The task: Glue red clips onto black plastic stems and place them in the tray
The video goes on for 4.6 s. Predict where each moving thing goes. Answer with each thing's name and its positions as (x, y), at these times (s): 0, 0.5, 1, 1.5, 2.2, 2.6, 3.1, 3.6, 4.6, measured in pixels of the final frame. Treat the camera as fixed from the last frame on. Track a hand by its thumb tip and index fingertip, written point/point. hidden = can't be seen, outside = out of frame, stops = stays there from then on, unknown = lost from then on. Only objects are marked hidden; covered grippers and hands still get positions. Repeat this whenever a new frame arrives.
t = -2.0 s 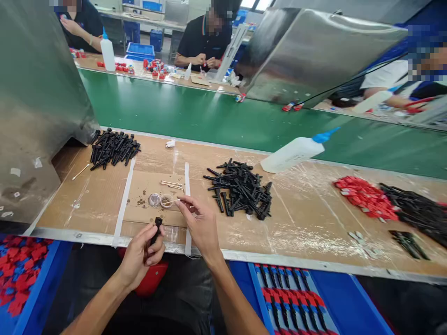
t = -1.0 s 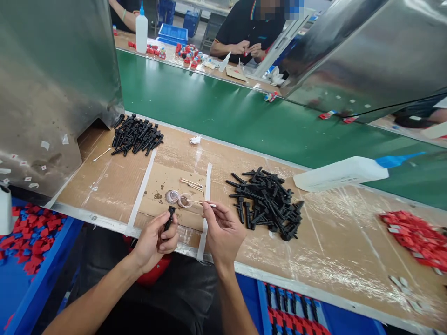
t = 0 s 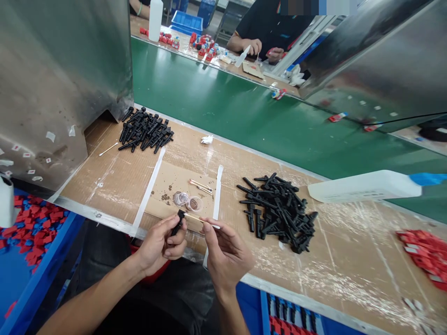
black plastic stem: (177, 223) (176, 223) (176, 223) (175, 223) (175, 234) (177, 271) (196, 270) (185, 265) (184, 276)
cotton swab: (203, 221) (200, 221) (200, 223) (198, 224) (203, 207) stops
red and blue clip: hidden hidden hidden hidden hidden hidden hidden (24, 233) (175, 242)
left hand: (178, 217)/(184, 228) (177, 216)/(184, 228) (178, 216)/(184, 228) (177, 217)/(184, 228) (176, 227)/(180, 240) (175, 256)/(186, 294) (50, 219)/(54, 220) (39, 234)/(37, 234) (173, 244)/(173, 252)
right hand: (205, 226)/(207, 221) (202, 227)/(204, 222) (200, 230)/(204, 223) (200, 231)/(203, 225) (214, 225)/(216, 213) (189, 254)/(185, 241) (208, 260)/(202, 246) (199, 255)/(194, 242) (190, 269)/(192, 257)

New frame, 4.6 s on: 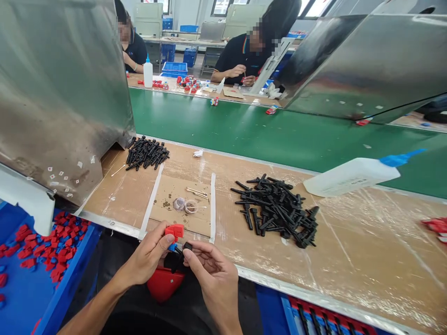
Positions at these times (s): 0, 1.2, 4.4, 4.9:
red and blue clip: (174, 234) (197, 253) hidden hidden
left hand: (172, 234)/(174, 244) (191, 271)/(197, 243) (236, 272)/(225, 271) unknown
right hand: (185, 251)/(187, 244) (190, 266)/(195, 238) (348, 288)/(347, 276) (336, 251)/(331, 242)

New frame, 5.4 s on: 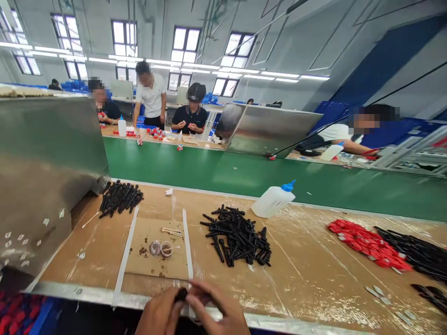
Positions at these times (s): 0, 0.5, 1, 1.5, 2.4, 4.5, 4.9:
cotton swab: (172, 248) (171, 250) (179, 249) (178, 257) (171, 262) (174, 252) (174, 252)
black plastic stem: (218, 271) (157, 278) (155, 272) (155, 272) (153, 273) hidden hidden

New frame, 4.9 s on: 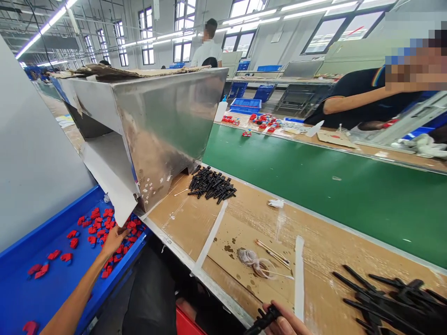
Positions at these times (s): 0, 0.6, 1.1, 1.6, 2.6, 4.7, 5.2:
black plastic stem: hidden (243, 312) (257, 312) (250, 307) (250, 317) hidden hidden
red and blue clip: (122, 230) (158, 245) (223, 276) (227, 275) (272, 318) hidden hidden
left hand: (132, 228)/(131, 224) (159, 251)/(159, 243) (222, 266)/(226, 267) (227, 273)/(230, 280) (260, 322)/(270, 309) unknown

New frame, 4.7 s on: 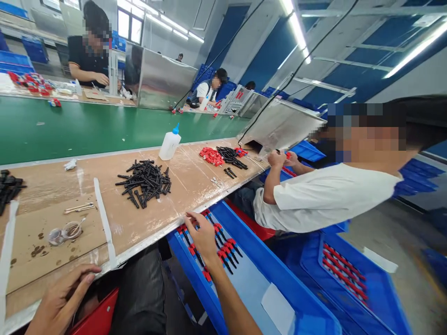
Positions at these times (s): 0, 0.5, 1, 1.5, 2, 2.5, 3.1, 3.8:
cotton swab: (78, 224) (78, 224) (78, 224) (72, 233) (89, 225) (84, 234) (83, 241) (79, 243)
black plastic stem: hidden (166, 197) (67, 270) (55, 266) stops
right hand: (188, 218)/(187, 214) (167, 200)/(169, 198) (88, 246)/(91, 237) (67, 236)/(65, 234) (88, 224)/(89, 220) (83, 234)/(83, 229) (83, 244)/(77, 239) (78, 246)/(69, 243)

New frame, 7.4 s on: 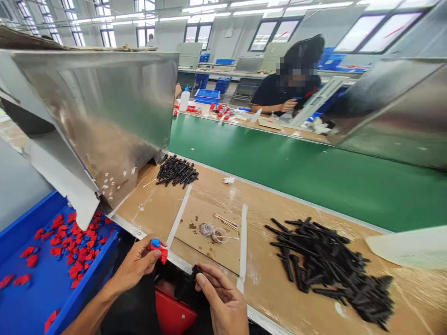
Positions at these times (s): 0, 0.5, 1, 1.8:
black plastic stem: (190, 281) (200, 283) (202, 277) (195, 305)
red and blue clip: (159, 249) (184, 251) (197, 255) (214, 286)
left hand: (159, 249)/(162, 253) (176, 241)/(188, 250) (196, 256)/(199, 247) (208, 280)/(203, 270)
right hand: (200, 275)/(201, 266) (210, 276)/(208, 267) (208, 274)/(209, 267) (212, 306)/(207, 266)

